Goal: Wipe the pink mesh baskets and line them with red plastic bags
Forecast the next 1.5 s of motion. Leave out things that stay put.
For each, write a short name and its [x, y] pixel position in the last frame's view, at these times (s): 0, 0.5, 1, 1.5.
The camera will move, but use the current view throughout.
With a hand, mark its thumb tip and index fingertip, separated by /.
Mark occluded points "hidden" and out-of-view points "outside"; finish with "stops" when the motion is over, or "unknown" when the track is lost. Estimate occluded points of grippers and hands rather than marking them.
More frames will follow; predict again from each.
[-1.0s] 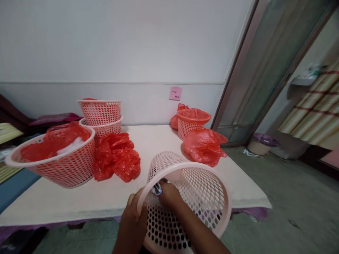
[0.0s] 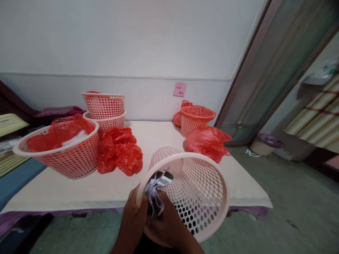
striped cleaning cloth: [157, 188] [158, 187] [160, 181] [158, 201]
left hand: [146, 195]/[146, 182] [148, 192]/[146, 181] [145, 200]/[145, 191] [140, 183]/[143, 179]
right hand: [148, 219]/[148, 196] [154, 203]/[150, 191] [163, 189]/[160, 185] [161, 227]/[154, 217]

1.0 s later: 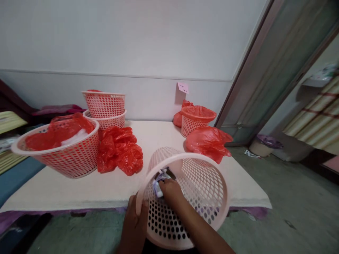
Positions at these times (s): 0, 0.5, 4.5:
pink mesh basket: [181, 195] [179, 189] [188, 198]
striped cleaning cloth: [160, 181] [159, 202] [169, 211]
left hand: [146, 201]/[146, 192] [142, 183]/[145, 180] [146, 194]/[150, 196]
right hand: [163, 189]/[160, 186] [163, 228]/[155, 218] [171, 250]/[163, 224]

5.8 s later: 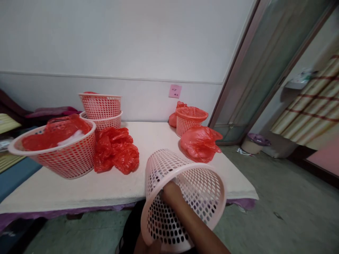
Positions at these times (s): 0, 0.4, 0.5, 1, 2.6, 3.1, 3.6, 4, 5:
striped cleaning cloth: [160, 193] [160, 196] [160, 196] [160, 201] [160, 189] [160, 184] [157, 215] [176, 215] [165, 211]

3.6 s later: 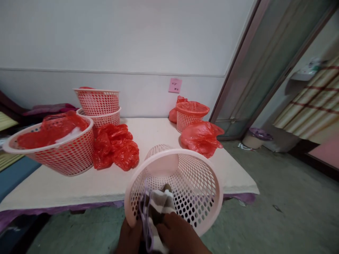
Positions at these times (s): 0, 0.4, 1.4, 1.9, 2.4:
striped cleaning cloth: [157, 210] [176, 210] [165, 206] [151, 205] [171, 192]
left hand: [145, 213]/[145, 207] [144, 205]/[143, 200] [141, 192]/[140, 190] unknown
right hand: [161, 232]/[159, 232] [182, 232]/[180, 227] [165, 227]/[160, 215] [154, 236]/[149, 215] [174, 206]/[172, 207]

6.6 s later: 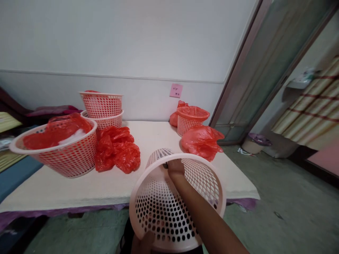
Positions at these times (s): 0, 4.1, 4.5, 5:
pink mesh basket: [175, 200] [157, 177] [160, 172] [165, 166]
striped cleaning cloth: [166, 165] [197, 186] [194, 185] [190, 179]
left hand: [153, 229]/[151, 215] [148, 206]/[147, 198] [149, 198]/[151, 191] [147, 205]/[146, 200]
right hand: [168, 161]/[168, 159] [213, 200]/[213, 185] [203, 188]/[200, 178] [200, 181]/[198, 175]

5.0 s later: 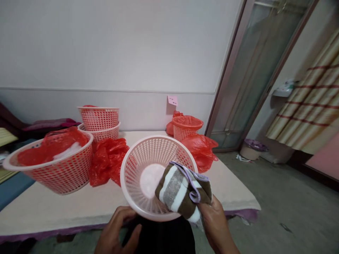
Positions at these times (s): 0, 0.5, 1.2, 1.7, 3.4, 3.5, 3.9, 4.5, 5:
pink mesh basket: [158, 178] [152, 172] [156, 171] [156, 177] hidden [178, 204] [169, 204] [165, 198] [169, 205]
striped cleaning cloth: [183, 190] [203, 179] [161, 203] [157, 214] [148, 186] [148, 180] [183, 160] [165, 202] [170, 161]
left hand: [139, 222]/[138, 216] [149, 198]/[147, 199] [147, 213]/[154, 202] [132, 192]/[132, 183] unknown
right hand: [192, 193]/[191, 186] [211, 182]/[210, 173] [176, 220]/[167, 202] [174, 222]/[165, 214] [149, 206]/[140, 187] [147, 199]/[140, 180] [189, 168]/[186, 150] [182, 179]/[176, 173] [169, 173]/[161, 151]

